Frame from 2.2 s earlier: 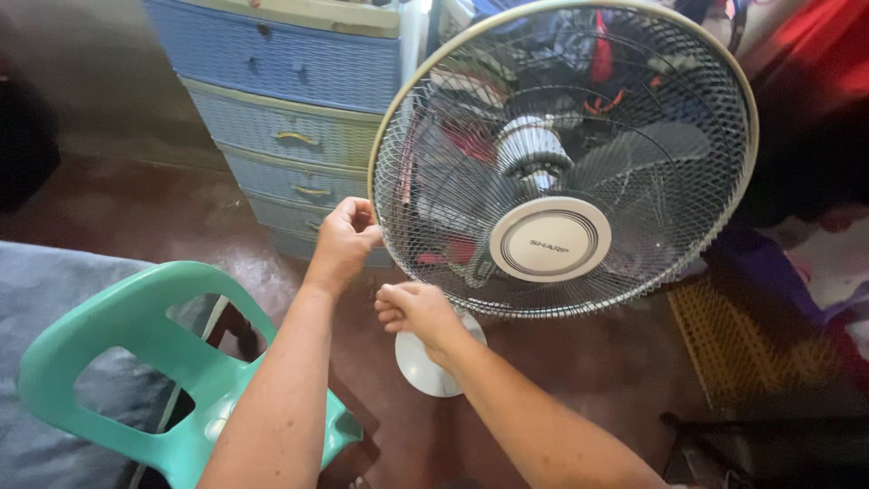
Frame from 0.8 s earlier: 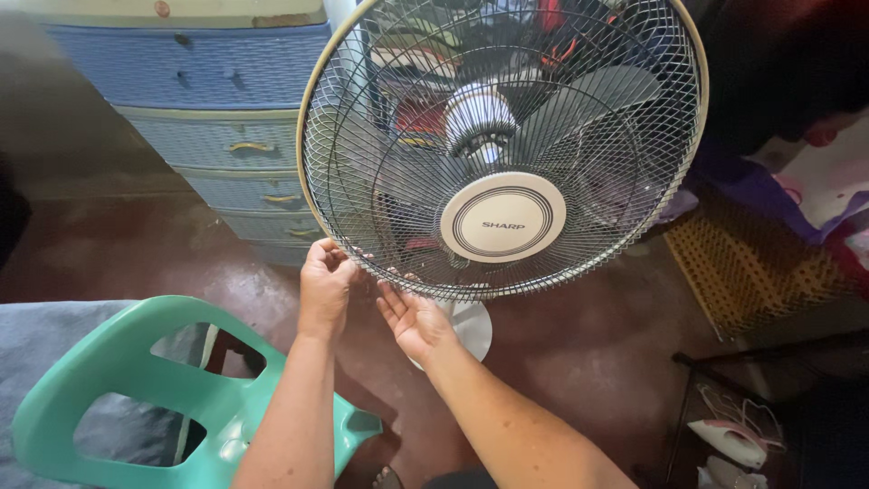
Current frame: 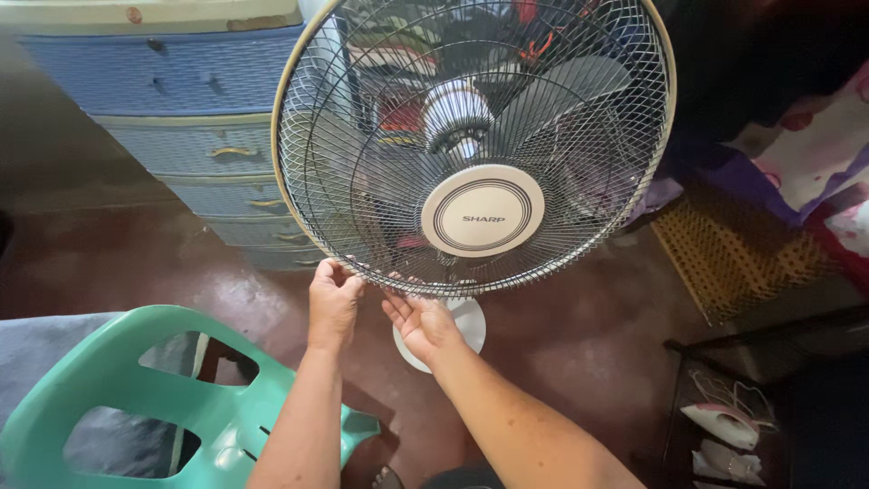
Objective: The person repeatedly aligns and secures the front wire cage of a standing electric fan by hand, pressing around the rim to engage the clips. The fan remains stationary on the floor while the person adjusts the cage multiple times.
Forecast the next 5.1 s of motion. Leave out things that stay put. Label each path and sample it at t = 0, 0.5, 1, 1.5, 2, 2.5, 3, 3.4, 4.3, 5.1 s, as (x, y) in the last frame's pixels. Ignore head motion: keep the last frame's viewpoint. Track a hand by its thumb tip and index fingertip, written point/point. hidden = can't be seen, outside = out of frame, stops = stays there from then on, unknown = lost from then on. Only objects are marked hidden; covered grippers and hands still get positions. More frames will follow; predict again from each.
round wire fan cage: (477, 155) (474, 153) (468, 154) (464, 155) (458, 153) (451, 153) (436, 152) (431, 152) (417, 142) (408, 142)
left hand: (363, 273)/(354, 262) (382, 281)/(375, 267) (389, 286)/(386, 271) (393, 288)/(388, 274) (408, 293)/(404, 281) (422, 298)/(417, 281) (416, 293)/(414, 280) (410, 292)/(415, 280) (415, 294)/(430, 278) (412, 287)/(434, 273)
right hand: (411, 295)/(402, 278) (421, 293)/(417, 280) (432, 298)/(428, 284) (458, 300)/(467, 279) (457, 304)/(465, 278) (464, 306)/(470, 278) (472, 292)/(473, 275) (488, 291)/(491, 273) (535, 274)/(534, 257) (548, 267)/(549, 248)

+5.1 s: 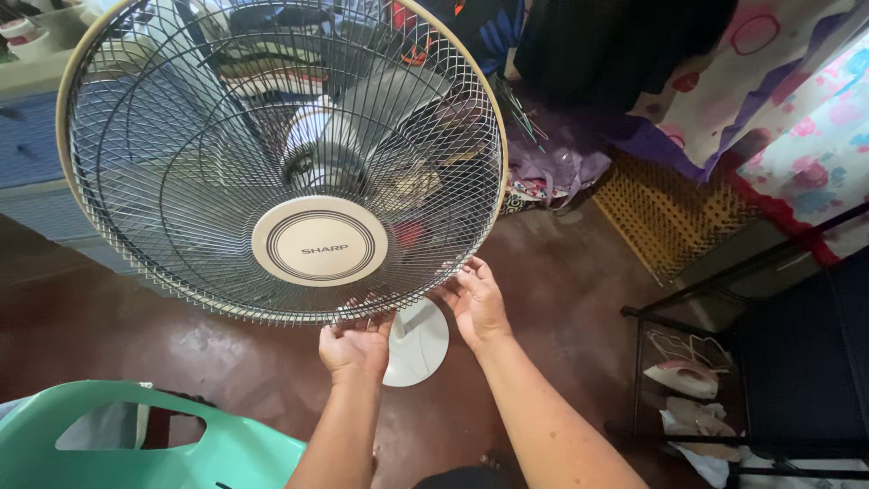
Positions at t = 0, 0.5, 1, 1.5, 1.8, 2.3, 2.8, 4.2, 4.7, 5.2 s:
round wire fan cage: (295, 174) (295, 173) (301, 180) (306, 186) (301, 185) (303, 188) (306, 192) (302, 193) (300, 194) (316, 199)
left hand: (332, 317)/(354, 298) (408, 329)/(420, 326) (527, 249)/(514, 236) (531, 236)/(520, 221) (533, 219)/(522, 206) (538, 184)/(526, 181) (531, 163)/(519, 159) (497, 122)/(495, 110) (486, 113)/(480, 96) (479, 87)/(473, 71)
right hand: (459, 273)/(459, 253) (469, 261)/(462, 249) (476, 257)/(480, 235) (493, 242)/(491, 224) (498, 236)/(492, 220) (496, 223)/(490, 203) (507, 206)/(501, 197) (502, 150)/(498, 138) (500, 148)/(500, 129) (504, 123)/(501, 104)

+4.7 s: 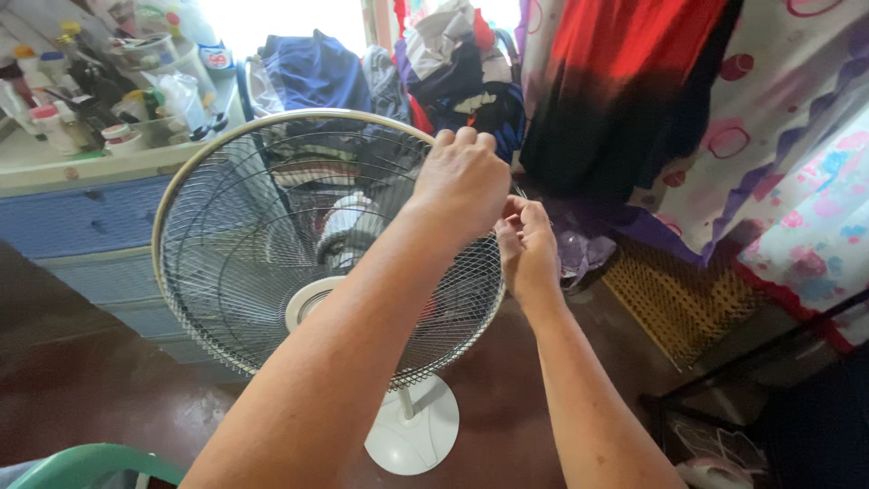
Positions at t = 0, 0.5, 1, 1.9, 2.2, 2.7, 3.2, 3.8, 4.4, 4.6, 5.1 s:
round wire fan cage: (334, 262) (348, 266) (351, 267) (346, 267) stops
left hand: (490, 198)/(485, 184) (483, 179)/(479, 167) (478, 172)/(470, 159) (428, 140)/(428, 127) (395, 125)/(389, 123) (370, 113)/(373, 116) (334, 111)/(338, 114) (301, 107)/(316, 109) (299, 110)/(313, 110) (302, 109)/(314, 108) (309, 111)/(316, 109)
right hand: (503, 224)/(503, 208) (505, 205)/(502, 190) (492, 181)/(492, 174) (450, 150)/(447, 138) (451, 147)/(447, 141) (427, 134)/(428, 133) (406, 124)/(402, 118) (373, 120)/(373, 112) (345, 120)/(343, 110) (324, 117)/(337, 107) (329, 114)/(333, 105)

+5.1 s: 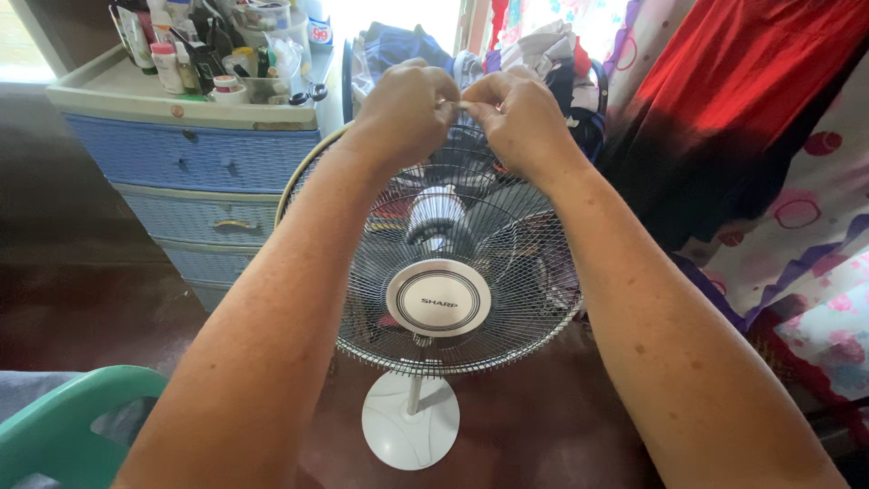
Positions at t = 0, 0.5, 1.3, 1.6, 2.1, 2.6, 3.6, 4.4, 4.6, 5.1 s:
round wire fan cage: (433, 247) (441, 250) (449, 254) (448, 248) (455, 243) stops
left hand: (447, 100)/(452, 99) (455, 138)/(456, 106) (448, 301)/(445, 271) (439, 327)/(438, 299) (411, 370)/(406, 335) (399, 379)/(395, 370) (416, 368)/(413, 353) (419, 371)/(421, 361) (415, 365)/(418, 356) (416, 363)/(420, 353)
right hand: (468, 107)/(471, 99) (471, 142)/(471, 106) (462, 293)/(456, 265) (452, 318)/(445, 293) (455, 361)/(457, 344) (450, 384)/(447, 387) (443, 373)/(440, 359) (441, 371)/(437, 360) (450, 370)/(444, 363) (456, 366)/(451, 357)

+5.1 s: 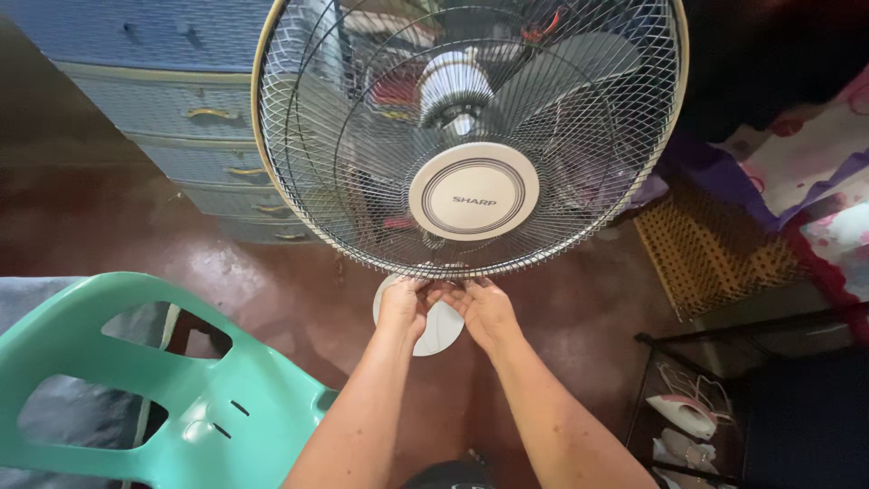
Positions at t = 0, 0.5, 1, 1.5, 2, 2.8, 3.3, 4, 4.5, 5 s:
left hand: (423, 275)/(427, 264) (423, 275)/(425, 263) (435, 281)/(439, 268) (433, 280)/(436, 271) (422, 271)/(425, 261) (433, 280)/(437, 269) (435, 279)/(437, 268) (438, 289)/(441, 277) (424, 280)/(423, 268) (439, 289)/(444, 280)

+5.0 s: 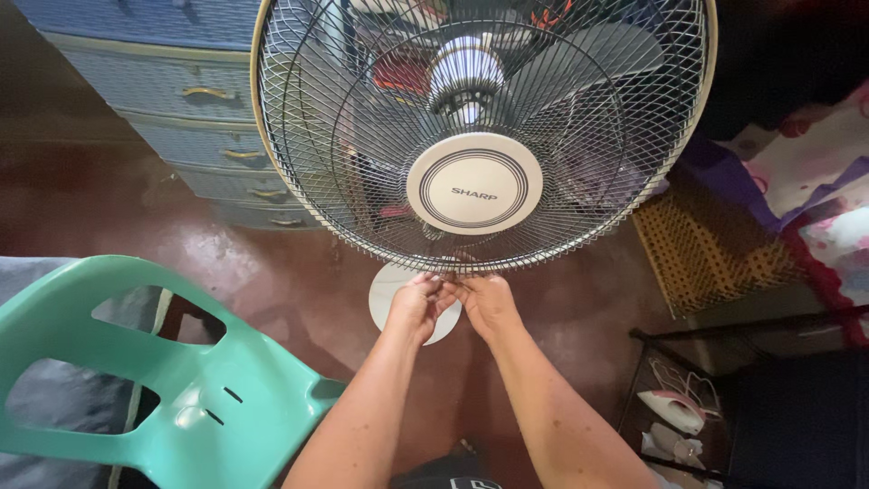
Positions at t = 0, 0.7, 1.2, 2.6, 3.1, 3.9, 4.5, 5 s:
left hand: (437, 281)/(442, 272) (424, 274)/(428, 265) (432, 280)/(438, 272) (414, 273)/(414, 256) (422, 273)/(427, 263) (411, 266)/(409, 251) (415, 273)/(416, 260) (433, 279)/(439, 273)
right hand: (462, 271)/(456, 264) (443, 278)/(440, 273) (466, 277)/(467, 256) (464, 274)/(464, 255) (460, 272)/(459, 254) (464, 275)/(467, 254) (463, 281)/(463, 258) (464, 273)/(463, 267)

